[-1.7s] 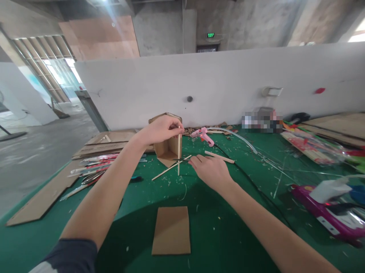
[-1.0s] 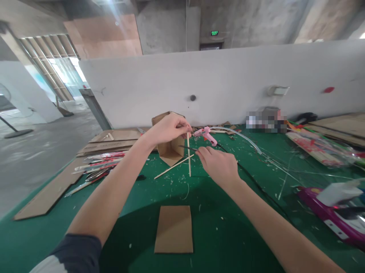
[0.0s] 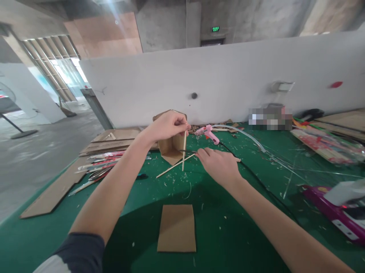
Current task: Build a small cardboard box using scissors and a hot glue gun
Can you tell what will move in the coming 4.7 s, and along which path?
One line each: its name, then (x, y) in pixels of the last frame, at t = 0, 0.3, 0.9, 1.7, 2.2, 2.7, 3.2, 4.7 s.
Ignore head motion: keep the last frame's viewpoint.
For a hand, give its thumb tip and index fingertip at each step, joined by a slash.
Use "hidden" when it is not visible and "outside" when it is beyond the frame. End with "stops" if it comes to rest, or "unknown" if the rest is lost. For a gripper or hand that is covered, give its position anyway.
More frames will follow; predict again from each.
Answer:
small dark craft knife: (191, 152) (190, 151) (187, 154) (195, 145) (192, 147) (192, 158) (191, 167) (192, 144)
left hand: (191, 127)/(186, 132) (190, 128)/(186, 133) (187, 126)/(188, 131) (193, 126)/(195, 131) (189, 123)/(193, 129) (189, 124)/(193, 130) (188, 124)/(191, 131) (193, 126)/(193, 132)
right hand: (201, 157)/(203, 159) (200, 157)/(202, 159) (197, 156)/(199, 158) (204, 152)/(206, 154) (202, 152)/(204, 154) (200, 160)/(204, 162) (197, 167)/(202, 169) (201, 151)/(205, 153)

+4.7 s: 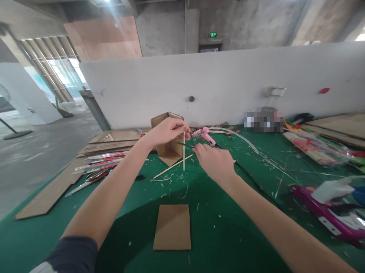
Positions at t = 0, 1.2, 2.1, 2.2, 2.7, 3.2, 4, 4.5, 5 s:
small dark craft knife: (189, 146) (191, 168) (191, 156) (192, 167) (193, 148) (191, 160) (196, 152) stops
left hand: (188, 129)/(189, 134) (191, 129)/(191, 134) (193, 131)/(192, 135) (192, 130)/(191, 135) (194, 131)/(191, 134) (194, 131)/(188, 135) (202, 134)/(194, 138) (194, 130)/(192, 135) (196, 131)/(196, 138)
right hand: (196, 153)/(200, 155) (198, 163)/(202, 166) (199, 159)/(203, 162) (198, 164)/(203, 167) (200, 152)/(204, 156) (198, 163)/(201, 164) (201, 156)/(204, 159) (198, 153)/(202, 156) (199, 156)/(202, 159)

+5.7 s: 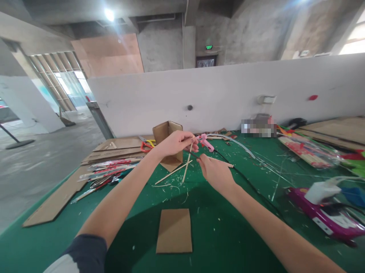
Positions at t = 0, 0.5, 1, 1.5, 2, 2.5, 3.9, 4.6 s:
small dark craft knife: (194, 157) (190, 160) (190, 162) (189, 163) (189, 164) (190, 158) (191, 161) (190, 173)
left hand: (196, 139)/(197, 146) (193, 140)/(193, 145) (193, 141)/(191, 145) (192, 141)/(189, 144) (193, 142)/(187, 145) (192, 142)/(185, 144) stops
right hand: (200, 160)/(203, 162) (194, 164)/(198, 167) (194, 166)/(199, 169) (193, 167)/(198, 170) (193, 167)/(198, 170) (194, 163)/(199, 166) (194, 165)/(200, 168) (195, 171)/(200, 173)

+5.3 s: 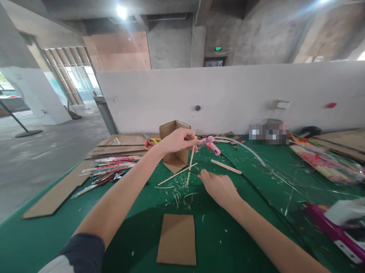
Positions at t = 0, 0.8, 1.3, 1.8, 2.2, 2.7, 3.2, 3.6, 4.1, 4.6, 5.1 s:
small dark craft knife: (196, 174) (197, 175) (193, 176) (196, 170) (198, 167) (198, 164) (195, 174) (196, 169) (192, 183) (193, 183) (193, 175)

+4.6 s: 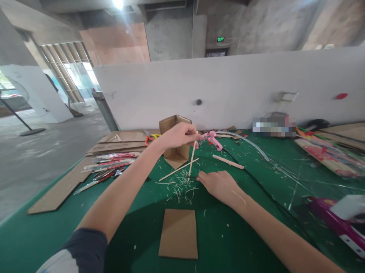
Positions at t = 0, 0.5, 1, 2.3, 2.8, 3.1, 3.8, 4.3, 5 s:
small dark craft knife: (194, 178) (194, 171) (193, 166) (194, 168) (197, 163) (196, 165) (190, 177) (193, 166) (196, 163)
right hand: (200, 176)/(206, 178) (201, 172)/(206, 175) (200, 170)/(205, 172) (199, 170)/(204, 174) (202, 166)/(207, 170) (200, 168)/(206, 171) (196, 173)/(202, 176) (198, 170)/(203, 173) (201, 167)/(206, 170)

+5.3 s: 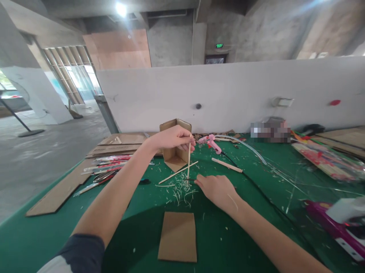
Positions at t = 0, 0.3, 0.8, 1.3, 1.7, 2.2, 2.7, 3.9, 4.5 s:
small dark craft knife: (192, 180) (194, 166) (194, 174) (193, 175) (193, 176) (195, 166) (194, 173) (192, 172) (196, 164)
left hand: (196, 142)/(195, 148) (196, 142)/(195, 148) (199, 142)/(197, 142) (197, 140)/(190, 140) (199, 140)/(192, 142) stops
right hand: (198, 177)/(204, 180) (200, 168)/(205, 171) (199, 173)/(204, 175) (199, 175)/(204, 177) (200, 174)/(205, 176) (199, 171)/(204, 173) (200, 173)/(205, 176) (198, 172)/(203, 175) (200, 170)/(205, 172)

